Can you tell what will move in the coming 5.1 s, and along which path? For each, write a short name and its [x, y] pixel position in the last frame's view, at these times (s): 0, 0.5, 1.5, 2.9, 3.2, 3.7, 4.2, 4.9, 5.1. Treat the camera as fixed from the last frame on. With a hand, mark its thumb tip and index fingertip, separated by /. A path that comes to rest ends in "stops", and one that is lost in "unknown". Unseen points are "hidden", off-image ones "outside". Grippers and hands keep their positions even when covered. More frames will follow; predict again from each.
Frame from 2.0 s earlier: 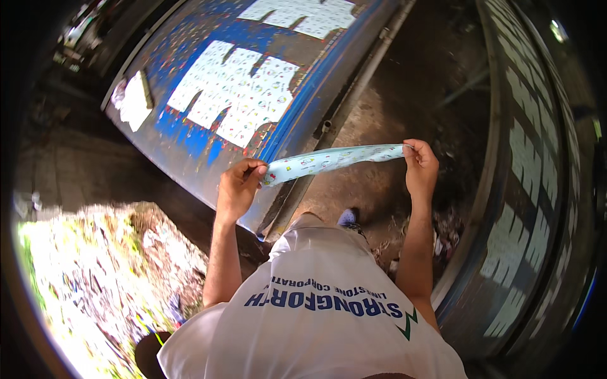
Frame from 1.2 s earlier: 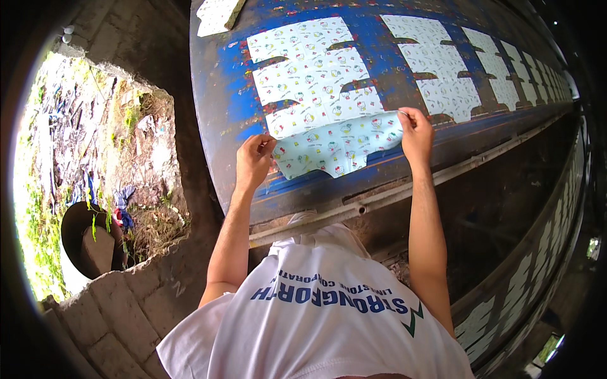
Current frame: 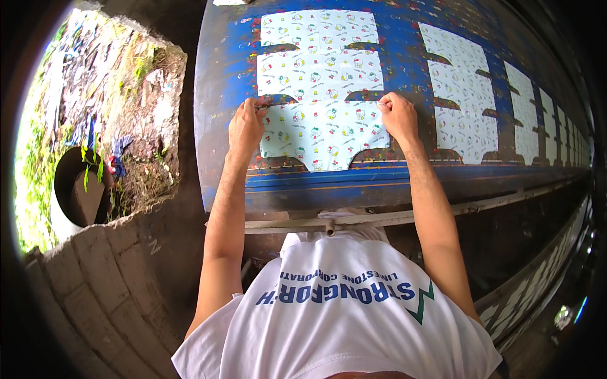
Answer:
stack of light blue printed fabric pieces: [323, 133] [317, 131] [321, 87] [321, 77] [320, 37] [319, 40] [326, 31] [478, 156] [479, 160]
left hand: [262, 110]/[258, 108] [255, 111]/[250, 109] [252, 69]/[251, 68] [268, 54]/[269, 56] [265, 19]/[260, 19] [265, 23]/[260, 23] [291, 31]/[290, 22] [433, 176]/[439, 171] [441, 146]/[440, 142]
right hand: [380, 105]/[383, 102] [372, 105]/[374, 102] [383, 65]/[385, 64] [383, 57]/[385, 57] [378, 20]/[381, 21] [369, 20]/[374, 19] [364, 38]/[369, 38] [504, 142]/[502, 141] [505, 140]/[504, 138]

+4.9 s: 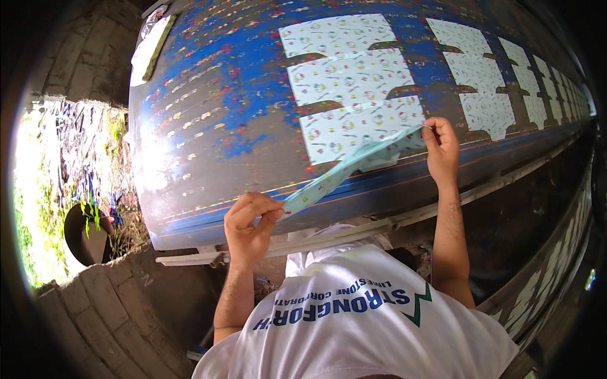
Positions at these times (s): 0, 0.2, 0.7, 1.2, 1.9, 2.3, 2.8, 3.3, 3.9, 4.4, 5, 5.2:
stack of light blue printed fabric pieces: [356, 163] [380, 163] [359, 135] [360, 134] [378, 139] [355, 85] [340, 86] [342, 85] [344, 59] [334, 45] [348, 37] [374, 37]
left hand: [275, 208]/[275, 201] [298, 166]/[297, 162] [294, 125]/[289, 122] [296, 120]/[291, 119] [328, 137]/[326, 135] [291, 72]/[285, 70] [280, 76]/[273, 77] [283, 79]/[276, 76] [281, 43]/[276, 44] [279, 37]/[274, 39] [323, 36]/[323, 30] [363, 65]/[365, 56]
right hand: [421, 126]/[421, 124] [435, 120]/[435, 117] [404, 101]/[406, 97] [406, 99]/[410, 97] [424, 110]/[423, 107] [406, 58]/[407, 56] [383, 56]/[385, 55] [384, 57]/[387, 56] [395, 36]/[396, 34] [374, 21]/[379, 18] [373, 25]/[374, 23] [400, 44]/[403, 44]

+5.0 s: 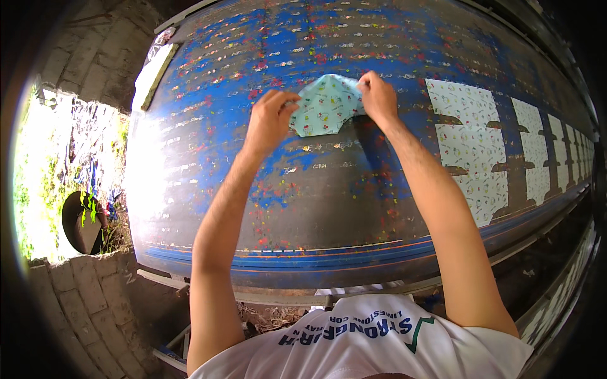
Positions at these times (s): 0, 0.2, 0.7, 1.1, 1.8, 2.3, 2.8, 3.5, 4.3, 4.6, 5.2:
stack of light blue printed fabric pieces: [325, 104] [345, 114] [463, 230] [498, 234] [465, 196] [461, 196] [467, 197] [466, 151] [458, 149] [468, 151] [452, 105]
left hand: [293, 107]/[295, 99] [317, 157]/[321, 146] [423, 266]/[426, 253] [468, 245]/[466, 240] [424, 178]/[421, 176] [418, 178]/[414, 175] [430, 181]/[429, 180] [428, 127]/[424, 124] [419, 125]/[412, 121] [435, 129]/[433, 125] [415, 78]/[405, 74]
right hand: [360, 86]/[363, 84] [382, 117]/[385, 116] [495, 194]/[498, 188] [523, 206]/[524, 200] [495, 174]/[497, 170] [490, 172]/[492, 170] [491, 176]/[492, 171] [495, 131]/[494, 128] [489, 132]/[491, 129] [492, 139]/[493, 134] [483, 92]/[481, 89]

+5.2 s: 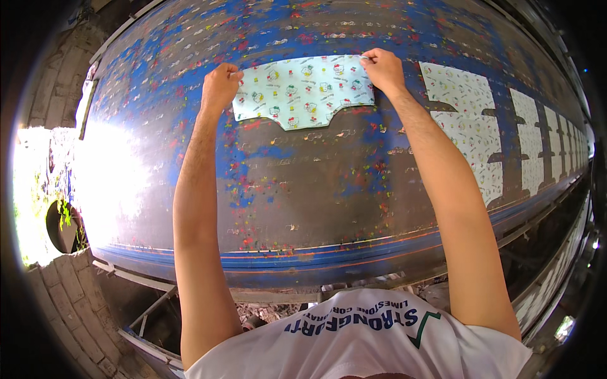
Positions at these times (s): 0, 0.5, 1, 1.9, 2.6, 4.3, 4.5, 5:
stack of light blue printed fabric pieces: [303, 90] [304, 92] [321, 102] [494, 232] [464, 188] [456, 141] [452, 137] [458, 140]
left hand: [240, 73]/[234, 71] [243, 75]/[237, 75] [247, 140]/[250, 128] [461, 245]/[463, 244] [426, 174]/[423, 168] [417, 114]/[412, 107] [410, 112]/[405, 107] [422, 113]/[419, 110]
right hand: [363, 61]/[365, 57] [359, 65]/[361, 60] [379, 99]/[381, 92] [517, 208]/[518, 202] [491, 163]/[494, 159] [484, 121]/[483, 118] [481, 118]/[481, 115] [484, 121]/[486, 118]

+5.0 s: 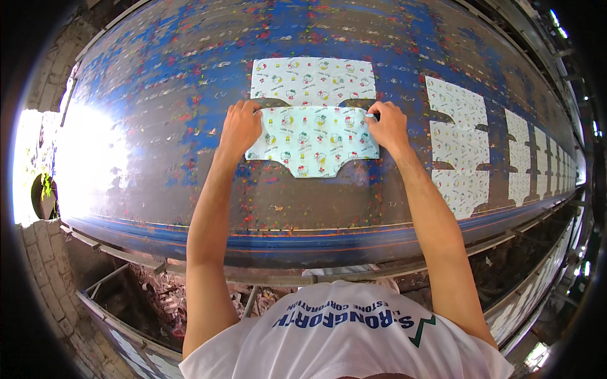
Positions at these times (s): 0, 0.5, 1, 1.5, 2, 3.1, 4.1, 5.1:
stack of light blue printed fabric pieces: [314, 139] [314, 107] [311, 86] [322, 87] [414, 204] [452, 188] [456, 192] [443, 145]
left hand: [258, 113]/[256, 109] [248, 78]/[247, 76] [257, 64]/[251, 64] [289, 84]/[287, 77] [356, 219]/[362, 211] [419, 164]/[417, 161] [433, 184]/[430, 180] [409, 119]/[403, 118]
right hand: [368, 117]/[372, 114] [385, 88]/[388, 82] [367, 70]/[367, 68] [359, 85]/[359, 79] [460, 176]/[463, 170] [483, 173]/[484, 168] [476, 178]/[477, 173] [472, 131]/[473, 130]

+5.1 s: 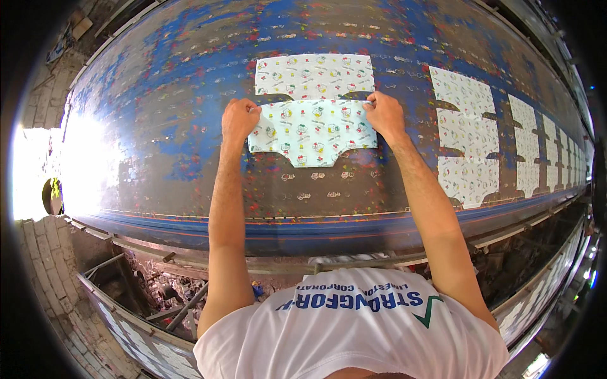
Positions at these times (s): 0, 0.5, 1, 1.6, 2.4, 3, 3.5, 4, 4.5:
stack of light blue printed fabric pieces: [312, 130] [313, 132] [311, 83] [315, 81] [458, 186] [459, 177] [457, 180] [456, 179] [465, 181]
left hand: [257, 110]/[252, 110] [262, 111]/[259, 108] [256, 65]/[254, 65] [272, 68]/[270, 62] [432, 204]/[433, 199] [421, 158]/[416, 152] [420, 155]/[414, 152] [420, 155]/[414, 154] [434, 159]/[429, 155]
right hand: [366, 105]/[370, 103] [368, 110]/[372, 108] [371, 66]/[375, 62] [363, 65]/[365, 57] [487, 166]/[488, 159] [488, 161]/[488, 157] [485, 162]/[487, 157] [485, 165]/[486, 160] [489, 167]/[489, 162]

